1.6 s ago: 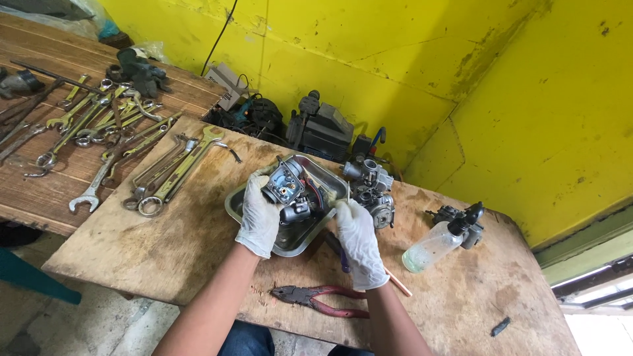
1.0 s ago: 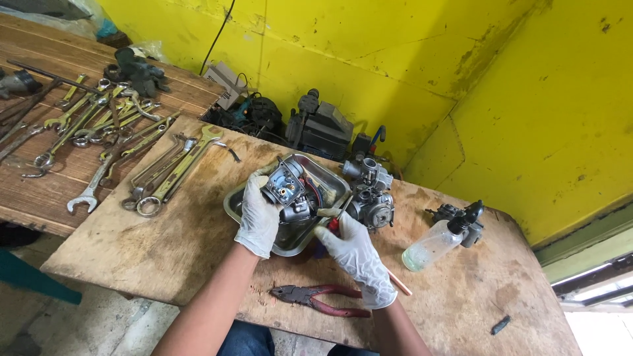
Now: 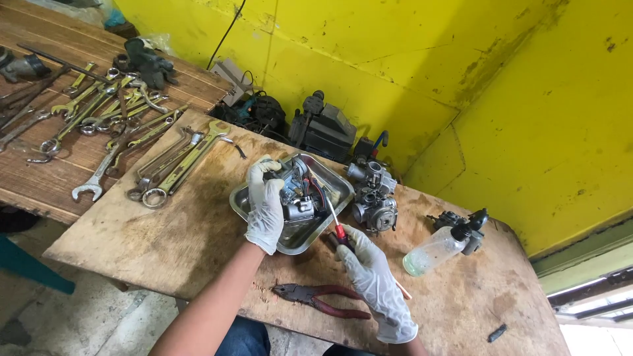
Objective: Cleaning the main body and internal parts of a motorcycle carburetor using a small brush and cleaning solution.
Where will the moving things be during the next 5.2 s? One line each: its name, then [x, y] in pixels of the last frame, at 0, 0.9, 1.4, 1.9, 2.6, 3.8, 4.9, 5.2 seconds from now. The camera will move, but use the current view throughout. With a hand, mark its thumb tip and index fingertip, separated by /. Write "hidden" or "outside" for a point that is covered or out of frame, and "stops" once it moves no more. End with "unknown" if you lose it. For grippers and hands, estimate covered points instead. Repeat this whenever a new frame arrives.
silver carburetor body: [289, 180] [291, 183] [291, 184] [294, 185] [293, 185] [301, 190] [297, 184] [296, 184]
red and purple screwdriver: [340, 233] [326, 243] [328, 243] [329, 246] [326, 242] [328, 263] [331, 262] [344, 256]
left hand: [278, 182]/[277, 168] [281, 188]/[282, 173] [285, 191]/[287, 177] [288, 196]/[293, 180] [283, 193]/[286, 180] [301, 201]/[297, 187] [288, 196]/[293, 182] [286, 194]/[291, 183]
right hand: [339, 246]/[335, 226] [333, 252]/[325, 236] [334, 256]/[328, 235] [336, 251]/[323, 240] [329, 257]/[329, 228] [311, 214]/[307, 219] [324, 264]/[336, 272] [339, 267]/[349, 266]

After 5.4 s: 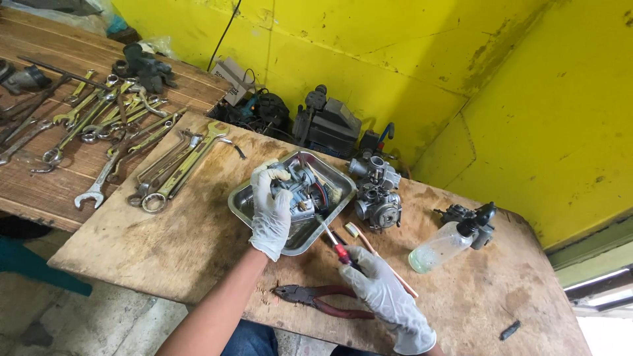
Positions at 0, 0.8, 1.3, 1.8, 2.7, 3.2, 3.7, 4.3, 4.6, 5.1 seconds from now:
red and purple screwdriver: [341, 252] [333, 251] [333, 250] [337, 252] [330, 215] [325, 218] [322, 219] stops
left hand: [284, 194]/[289, 182] [286, 195]/[290, 184] [288, 193]/[290, 184] [287, 194]/[292, 184] [296, 200]/[293, 188] [293, 200]/[292, 186] [295, 200]/[292, 187] [295, 200]/[294, 186] [297, 202]/[295, 187] [291, 199]/[289, 185]
right hand: [338, 265]/[334, 259] [340, 262]/[332, 243] [335, 268]/[334, 244] [343, 268]/[343, 253] [306, 221]/[311, 217] [305, 220]/[310, 217] [305, 220]/[309, 214] [302, 220]/[307, 216] [303, 220]/[308, 216] [296, 228]/[306, 219]

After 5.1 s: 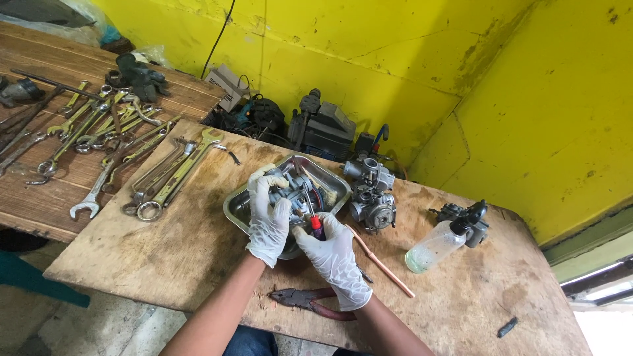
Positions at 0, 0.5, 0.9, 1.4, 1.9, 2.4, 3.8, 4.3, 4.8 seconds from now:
silver carburetor body: [291, 192] [294, 194] [286, 200] [289, 190] [296, 188] [297, 204] [313, 208] [312, 166] [294, 162]
red and purple screwdriver: [315, 223] [316, 220] [335, 215] [336, 215] [338, 213] [340, 216] [353, 214] [329, 164] [313, 163]
left hand: [287, 202]/[284, 189] [292, 207]/[290, 195] [273, 192]/[283, 181] [273, 174]/[281, 175] [277, 172]/[294, 170] [285, 182]/[303, 179] [245, 173]/[269, 151] [221, 172]/[224, 149] [221, 175]/[221, 150]
right hand: [292, 230]/[302, 221] [300, 221]/[303, 220] [321, 217]/[319, 208] [321, 218]/[322, 208] [323, 218]/[326, 207] [326, 216]/[324, 208] [332, 209]/[335, 196] [307, 170]/[317, 158] [295, 170]/[302, 150]

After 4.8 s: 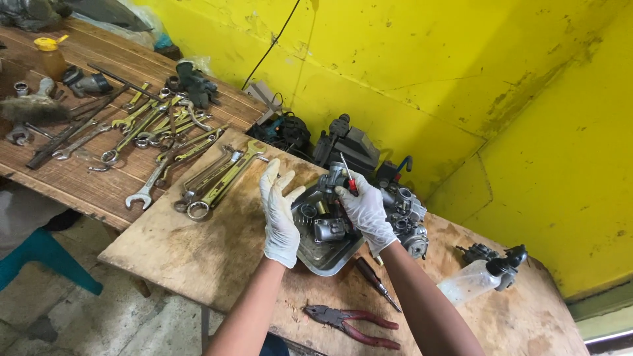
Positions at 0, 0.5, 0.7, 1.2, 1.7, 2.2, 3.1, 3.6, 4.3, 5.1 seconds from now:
silver carburetor body: [334, 182] [332, 183] [328, 186] [314, 198] stops
red and purple screwdriver: [352, 185] [346, 186] [338, 192] [335, 195] [332, 195] [327, 196] [332, 235] [302, 241] [307, 243] [307, 243]
left hand: [276, 186]/[276, 162] [278, 186]/[277, 163] [278, 187]/[277, 163] [279, 188]/[276, 163] [281, 186]/[278, 164] [280, 188]/[276, 166] [274, 190]/[270, 168] [267, 190]/[264, 167] [279, 188]/[274, 166] [289, 166]/[287, 148]
right hand: [334, 189]/[342, 172] [333, 192]/[338, 171] [328, 195]/[331, 172] [325, 200]/[326, 182] [321, 205]/[329, 189] [314, 201]/[317, 191] [333, 250]/[323, 222] [303, 247]/[309, 227] [392, 272]/[387, 261] [376, 281]/[374, 274]

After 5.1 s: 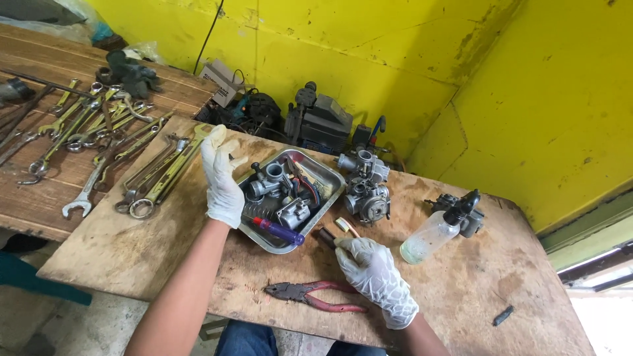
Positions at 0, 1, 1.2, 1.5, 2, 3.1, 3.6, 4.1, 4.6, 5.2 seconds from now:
red and purple screwdriver: [265, 224] [265, 224] [265, 224] [265, 224] [265, 224] [265, 224] [266, 223] [273, 215] [329, 183] [320, 190]
left hand: [222, 147]/[222, 128] [249, 168]/[241, 136] [253, 171]/[246, 141] [254, 173]/[248, 142] [258, 176]/[251, 145] [258, 179]/[251, 148] [247, 171]/[242, 142] [241, 170]/[235, 142] [246, 173]/[238, 144] [248, 174]/[241, 145]
right hand: [340, 251]/[337, 243] [329, 199]/[323, 187] [321, 210]/[315, 202] [313, 221]/[311, 212] [310, 227]/[308, 217] [305, 238]/[308, 218] [291, 242]/[293, 221] [307, 226]/[306, 217] [338, 207]/[350, 193] [321, 219]/[334, 197]

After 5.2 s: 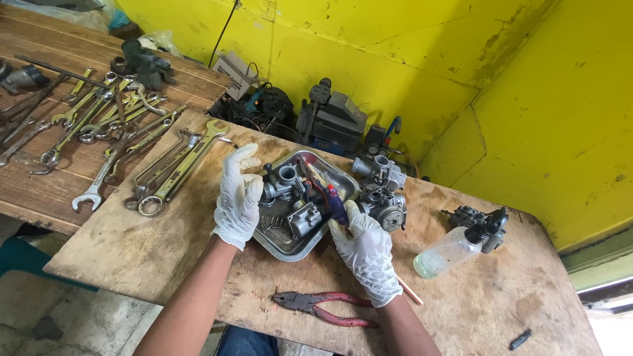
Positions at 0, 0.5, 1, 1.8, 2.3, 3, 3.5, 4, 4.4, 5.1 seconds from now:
pale pink toothbrush: [405, 287] [405, 287] [405, 287] [377, 255] [345, 221] [289, 169] [310, 196] [303, 197] [296, 198] [306, 205]
left hand: [261, 178]/[254, 147] [260, 177]/[253, 147] [263, 169]/[255, 151] [280, 208]/[264, 188] [276, 201]/[260, 192] [278, 202]/[255, 191] [263, 190]/[246, 182] [266, 184]/[253, 164] [265, 180]/[260, 168] [277, 196]/[276, 174]
right hand: [332, 226]/[347, 203] [348, 217]/[353, 201] [368, 210]/[366, 199] [374, 256]/[385, 256] [340, 225]/[349, 222] [280, 167]/[299, 164] [317, 191]/[311, 180] [283, 186]/[282, 173] [299, 197]/[299, 182] [310, 218]/[305, 199]

